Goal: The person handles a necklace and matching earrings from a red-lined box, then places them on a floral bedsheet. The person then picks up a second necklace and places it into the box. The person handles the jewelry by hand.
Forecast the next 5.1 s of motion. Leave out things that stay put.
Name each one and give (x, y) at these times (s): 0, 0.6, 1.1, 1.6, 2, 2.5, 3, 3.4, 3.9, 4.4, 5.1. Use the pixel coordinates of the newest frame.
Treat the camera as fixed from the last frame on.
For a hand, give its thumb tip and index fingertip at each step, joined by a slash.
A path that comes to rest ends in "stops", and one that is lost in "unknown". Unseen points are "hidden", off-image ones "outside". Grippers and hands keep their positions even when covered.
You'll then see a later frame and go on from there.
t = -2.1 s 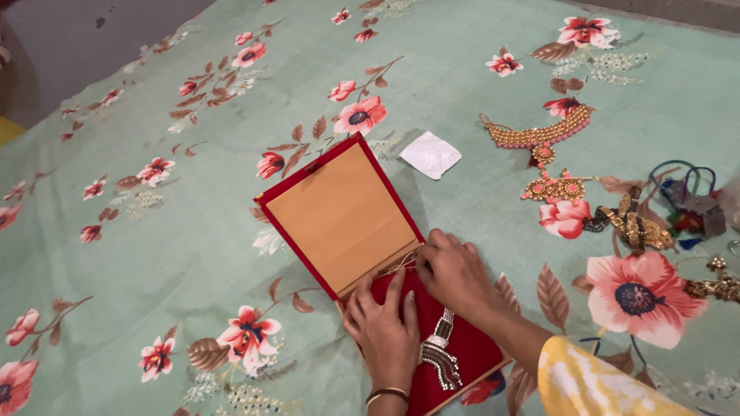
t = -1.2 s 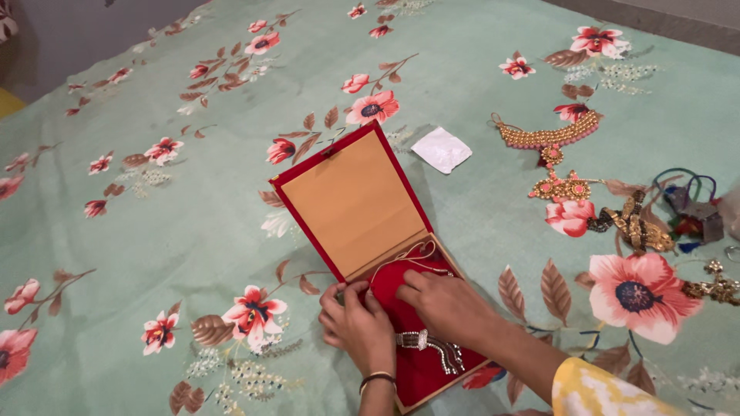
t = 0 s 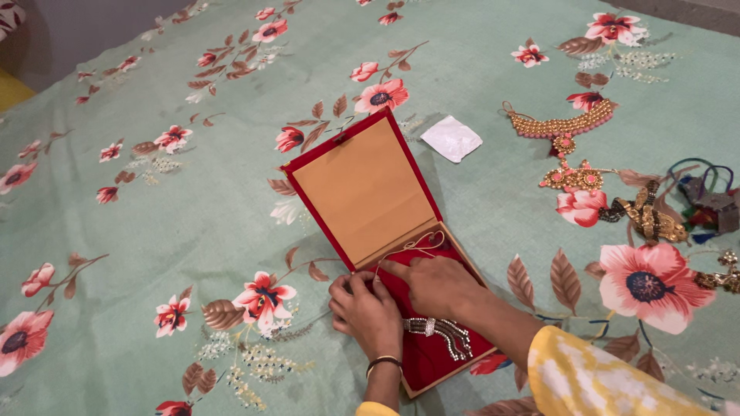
left hand: (377, 282)/(371, 279) (373, 279)/(366, 279) (374, 276)/(370, 276) (378, 283)/(373, 274) (364, 297)/(365, 287) (371, 297)/(365, 291) (381, 289)/(374, 284) (370, 286)/(367, 286) (370, 296)/(361, 286) (396, 313)/(372, 284) (397, 315)/(385, 297)
right hand: (415, 291)/(385, 262) (414, 294)/(386, 257) (415, 296)/(386, 255) (435, 302)/(405, 268) (474, 259)/(461, 255) (471, 271)/(458, 260) (455, 269)/(453, 256) (456, 267)/(455, 258) (458, 272)/(457, 255) (486, 288)/(461, 278) (470, 290)/(470, 277)

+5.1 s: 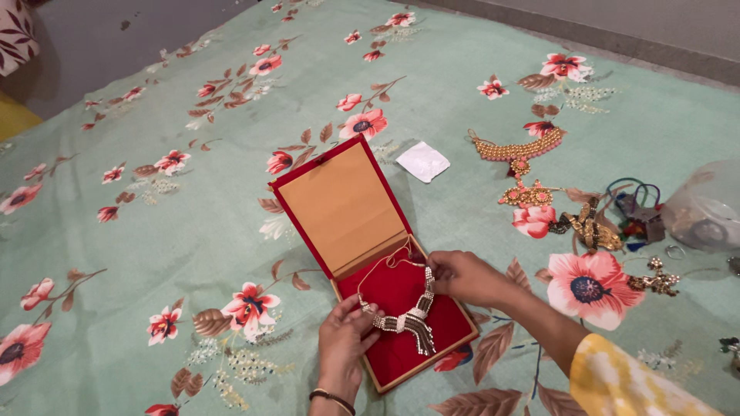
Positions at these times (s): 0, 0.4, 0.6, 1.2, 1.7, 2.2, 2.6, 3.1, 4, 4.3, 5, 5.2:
silver and black beaded necklace with cord: (408, 320) (394, 307) (382, 308) (238, 369) outside outside (21, 200) outside (223, 168) (327, 169) (517, 252) (548, 266)
left hand: (370, 313)/(360, 298) (348, 309)/(342, 295) (325, 311)/(331, 299) (209, 374)/(293, 337) outside unknown
right hand: (434, 290)/(434, 279) (424, 264)/(416, 260) (406, 256)/(399, 251) (123, 336)/(125, 306) outside unknown

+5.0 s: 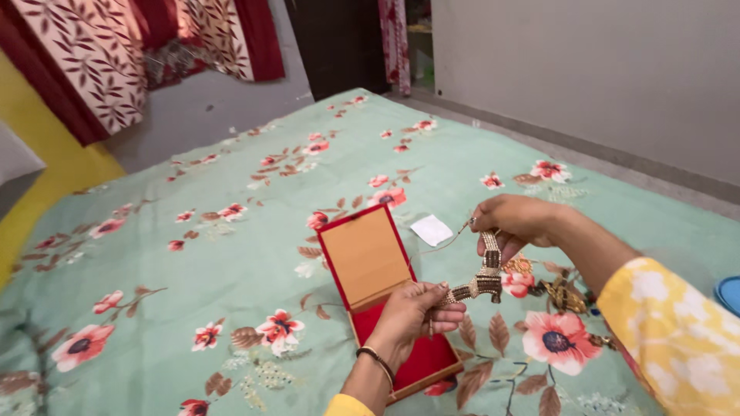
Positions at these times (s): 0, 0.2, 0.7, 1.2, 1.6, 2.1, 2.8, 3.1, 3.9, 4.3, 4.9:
silver and black beaded necklace with cord: (483, 281) (510, 300) (531, 331) (523, 338) (505, 324) (506, 328) (511, 322) (512, 324) (507, 331) (509, 328) (513, 332)
left hand: (442, 284)/(448, 296) (469, 293)/(471, 306) (501, 312)/(502, 327) (487, 312)/(489, 318) (485, 313)/(488, 320) (480, 308)/(485, 310) (466, 299)/(467, 292) (463, 295)/(462, 292) (476, 303)/(466, 290) (480, 299)/(474, 285) (485, 304)/(477, 289)
right hand: (475, 224)/(475, 230) (516, 248)/(514, 253) (546, 292)/(548, 295) (494, 315)/(487, 300) (492, 320)/(484, 305) (492, 317)/(488, 305) (490, 313)/(489, 308) (490, 314)/(487, 305) (490, 315)/(485, 314) (491, 314)/(488, 316) (495, 314)/(491, 317)

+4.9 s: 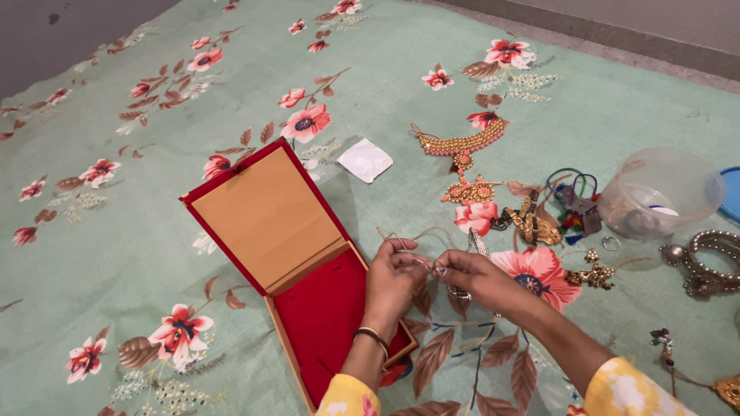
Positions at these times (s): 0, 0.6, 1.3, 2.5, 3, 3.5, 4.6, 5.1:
silver and black beaded necklace with cord: (465, 295) (463, 293) (479, 279) (476, 270) (482, 274) (481, 275) (685, 299) (695, 323)
left hand: (426, 265)/(414, 245) (418, 264)/(408, 248) (402, 237)/(396, 210) (397, 227)/(368, 220) (422, 257)/(410, 257) (428, 253)/(421, 259) (606, 252)/(605, 236) (623, 270)/(620, 259)
right hand: (440, 274)/(436, 278) (441, 281)/(434, 275) (476, 232)/(477, 217) (484, 219)/(479, 201) (476, 221)/(483, 215) (484, 223)/(489, 220) outside outside

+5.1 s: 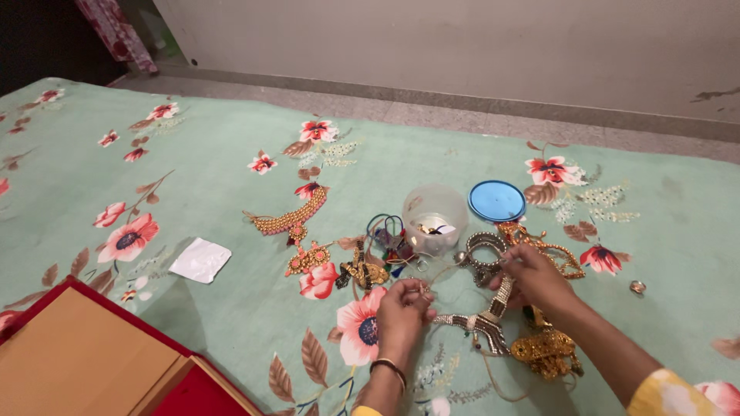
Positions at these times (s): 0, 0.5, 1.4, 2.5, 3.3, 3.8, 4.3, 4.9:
silver and black beaded necklace with cord: (482, 321) (476, 325) (472, 323) (473, 324) (469, 324) stops
left hand: (429, 296)/(426, 286) (419, 301)/(416, 289) (413, 313)/(415, 308) (409, 302)/(413, 303) stops
right hand: (505, 262)/(504, 264) (459, 300)/(454, 286) (426, 317)/(422, 310) (425, 317)/(426, 311) (422, 316)/(425, 309) (425, 318)/(422, 314) (426, 313)/(421, 312) (420, 323)/(422, 313)

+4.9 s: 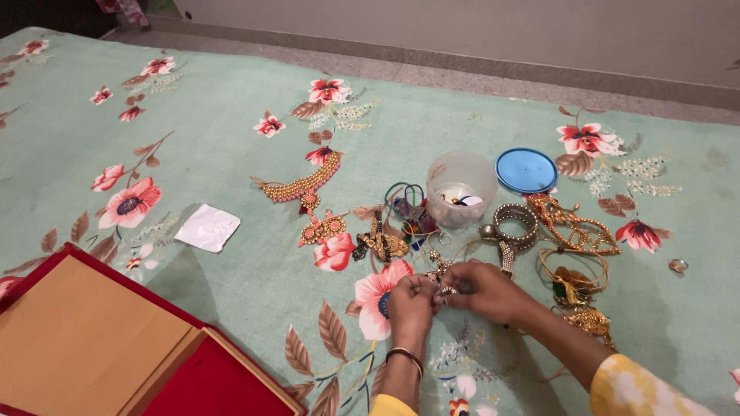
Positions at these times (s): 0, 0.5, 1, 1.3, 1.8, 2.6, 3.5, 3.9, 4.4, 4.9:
left hand: (429, 282)/(430, 283) (429, 280)/(431, 279) (430, 283)/(432, 282) (429, 283)/(430, 282) (429, 284)/(428, 283) (430, 282)/(429, 280) (406, 290)/(402, 281) (397, 308)/(391, 299) (332, 341)/(324, 323) outside/(171, 403)
right hand: (447, 303)/(448, 292) (455, 298)/(445, 286) (454, 292)/(448, 282) (453, 294)/(449, 286) (452, 292)/(449, 283) (451, 300)/(453, 289) (457, 295)/(457, 283) (413, 324)/(409, 312) (367, 353)/(352, 324) (246, 397)/(239, 375)

